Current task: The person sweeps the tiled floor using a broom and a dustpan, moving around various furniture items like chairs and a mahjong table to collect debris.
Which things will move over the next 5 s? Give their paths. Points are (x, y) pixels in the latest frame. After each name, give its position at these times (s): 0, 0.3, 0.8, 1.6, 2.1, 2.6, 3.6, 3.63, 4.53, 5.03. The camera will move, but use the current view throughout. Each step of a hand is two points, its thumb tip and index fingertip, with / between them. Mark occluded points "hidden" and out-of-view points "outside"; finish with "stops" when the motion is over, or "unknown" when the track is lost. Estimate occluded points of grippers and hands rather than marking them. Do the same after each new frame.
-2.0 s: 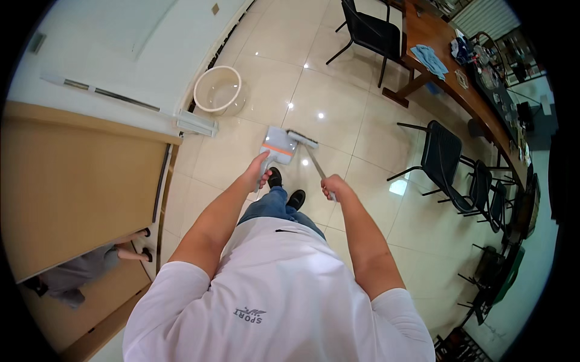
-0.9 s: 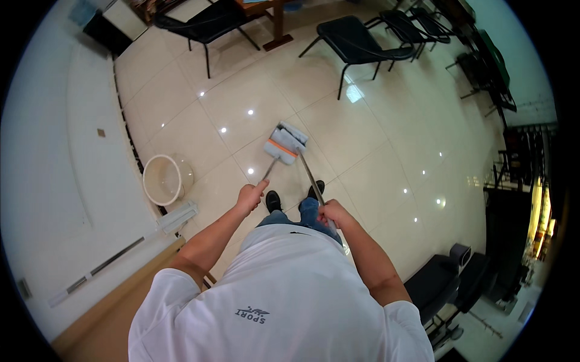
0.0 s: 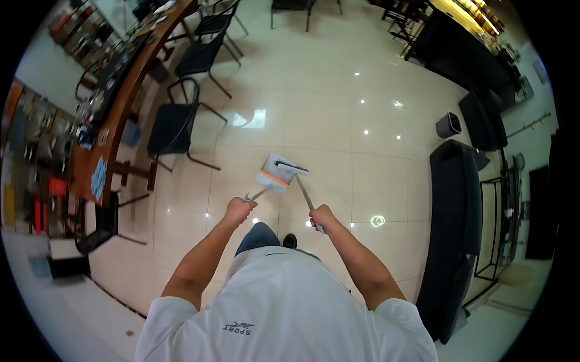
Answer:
grey long-handled dustpan with orange stripe: (275, 176) (302, 130) (332, 75) (352, 25) (359, 6) outside outside outside outside outside
grey broom with black bristles: (296, 176) (320, 138) (344, 84) (359, 30) (366, 7) outside outside outside outside outside
left hand: (256, 201)/(250, 208) (275, 147)/(272, 151) (308, 82)/(303, 84) (339, 26)/(336, 28) (347, 7)/(344, 5) outside outside outside outside outside
right hand: (311, 213)/(312, 217) (324, 166)/(325, 170) (344, 112)/(343, 116) (363, 41)/(364, 44) (370, 16)/(370, 16) outside outside outside outside outside

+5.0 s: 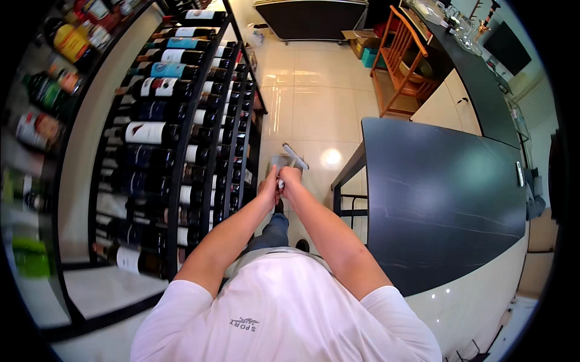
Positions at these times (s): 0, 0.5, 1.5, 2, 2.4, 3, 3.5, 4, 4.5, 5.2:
grey long-handled dustpan with orange stripe: (277, 164) (303, 89) (292, 22) (276, 17) (267, 19) (262, 19) (262, 19) (265, 19) (275, 25) (281, 31)
grey broom with black bristles: (295, 157) (314, 84) (303, 22) (282, 10) (257, 14) (258, 26) (256, 11) (266, 19) (266, 16) (267, 25)
left hand: (275, 162)/(279, 182) (296, 86)/(294, 104) (290, 26)/(289, 36) (280, 19)/(278, 24) (274, 21)/(275, 24) (269, 18)/(269, 23) (265, 18)/(265, 23) (270, 20)/(268, 25) (285, 25)/(285, 30) (295, 33)/(297, 38)
right hand: (281, 167)/(279, 169) (303, 97)/(301, 98) (313, 30)/(313, 31) (293, 14)/(294, 14) (270, 17)/(271, 18) (280, 23)/(280, 25) (277, 12)/(278, 13) (288, 23)/(288, 24) (287, 18)/(288, 19) (290, 27)/(290, 28)

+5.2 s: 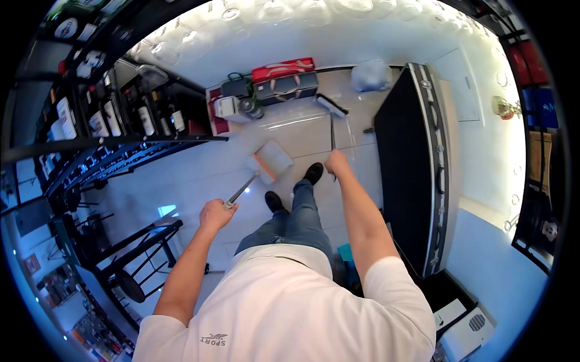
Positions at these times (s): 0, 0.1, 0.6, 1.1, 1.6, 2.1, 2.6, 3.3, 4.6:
grey long-handled dustpan with orange stripe: (268, 163) (257, 169) (225, 194) (237, 188) (253, 201) (260, 201) (241, 206) (219, 215) (212, 218)
grey broom with black bristles: (332, 111) (319, 114) (264, 146) (263, 164) (346, 168) (284, 191) (346, 185) (291, 156) (280, 140)
left hand: (236, 203)/(224, 208) (228, 211)/(217, 216) (212, 220)/(203, 228) (225, 221)/(216, 223) (226, 226)/(216, 228) (231, 222)/(221, 222) (204, 241)/(195, 244) (189, 253)/(182, 257) (215, 263)/(211, 269)
right hand: (328, 161)/(332, 160) (310, 163)/(314, 162) (290, 180)/(289, 182) (270, 192)/(270, 197) (346, 197)/(344, 198) (312, 223)/(311, 218) (323, 205)/(323, 208) (295, 192)/(295, 190) (277, 160)/(280, 160)

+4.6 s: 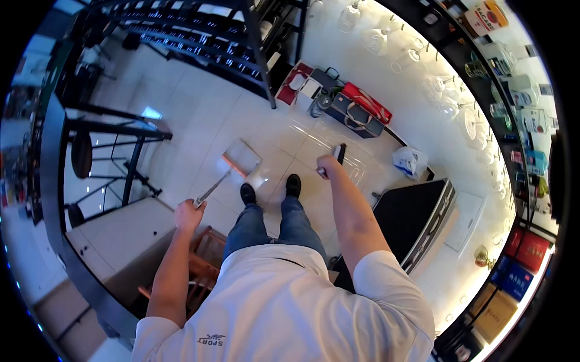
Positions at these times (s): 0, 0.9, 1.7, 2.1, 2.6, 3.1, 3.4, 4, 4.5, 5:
grey long-handled dustpan with orange stripe: (239, 160) (220, 197) (234, 274) (270, 264) (292, 269) (271, 282) (261, 271) (267, 272) (284, 271) (280, 268)
grey broom with black bristles: (338, 154) (253, 145) (256, 232) (243, 235) (270, 277) (229, 267) (235, 263) (264, 253) (277, 250) (225, 199)
left hand: (207, 199)/(195, 201) (218, 242)/(215, 252) (255, 293)/(258, 301) (307, 294)/(309, 298) (334, 295)/(337, 299) (313, 294)/(318, 298) (297, 284)/(301, 288) (299, 289)/(300, 292) (312, 290)/(314, 294) (308, 290)/(309, 294)
right hand: (321, 164)/(324, 167) (265, 151)/(269, 154) (294, 204)/(296, 202) (280, 204)/(285, 200) (268, 254)/(270, 252) (232, 235)/(234, 234) (233, 233)/(235, 231) (284, 209)/(282, 207) (306, 213)/(302, 209) (248, 170)/(247, 167)

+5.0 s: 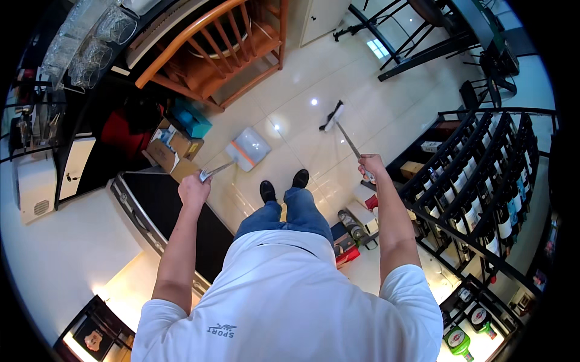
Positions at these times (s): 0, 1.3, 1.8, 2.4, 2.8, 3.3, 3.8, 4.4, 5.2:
grey long-handled dustpan with orange stripe: (246, 150) (313, 65) (307, 61) (329, 49) (338, 52) (354, 61) (374, 40) (363, 42) (376, 62)
grey broom with black bristles: (335, 119) (295, 30) (348, 54) (359, 63) (330, 46) (376, 60) (381, 83) (399, 80) (400, 97)
left hand: (209, 175)/(202, 174) (281, 95)/(275, 91) (288, 83)/(282, 81) (308, 66)/(301, 63) (302, 62)/(294, 59) (320, 61)/(312, 58) (343, 42)/(336, 38) (335, 30)/(333, 27) (355, 40)/(351, 35)
right hand: (356, 159)/(355, 155) (334, 62)/(333, 65) (388, 99)/(389, 101) (398, 107)/(397, 108) (379, 88)/(377, 91) (419, 107)/(418, 111) (404, 140)/(404, 143) (417, 129)/(415, 132) (386, 160)/(384, 163)

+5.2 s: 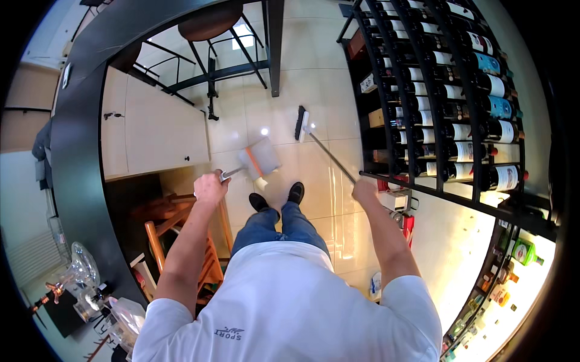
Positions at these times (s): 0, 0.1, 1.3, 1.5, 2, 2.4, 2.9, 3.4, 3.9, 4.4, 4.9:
grey long-handled dustpan with orange stripe: (258, 160) (264, 154) (284, 145) (285, 146) (281, 146) (289, 149) (289, 145) (290, 140) (284, 138) (272, 132) (281, 116)
grey broom with black bristles: (305, 128) (313, 139) (321, 132) (326, 121) (351, 222) (360, 187) (365, 171) (351, 106) (354, 165) (330, 110) (356, 138)
left hand: (228, 177)/(220, 176) (231, 173)/(223, 172) (255, 153)/(252, 149) (254, 151)/(251, 147) (254, 149)/(250, 145) (255, 152)/(250, 147) (255, 150)/(250, 145) (254, 155)/(251, 148) (256, 151)/(252, 146) (243, 137)/(241, 135) (240, 129)/(238, 126)
right hand: (356, 193)/(357, 193) (349, 214)/(349, 217) (326, 149)/(326, 150) (332, 160)/(333, 163) (346, 237)/(345, 238) (348, 198)/(347, 196) (352, 184)/(349, 186) (340, 139)/(339, 142) (325, 183)/(326, 184) (329, 150)/(328, 153) (340, 137)/(341, 134)

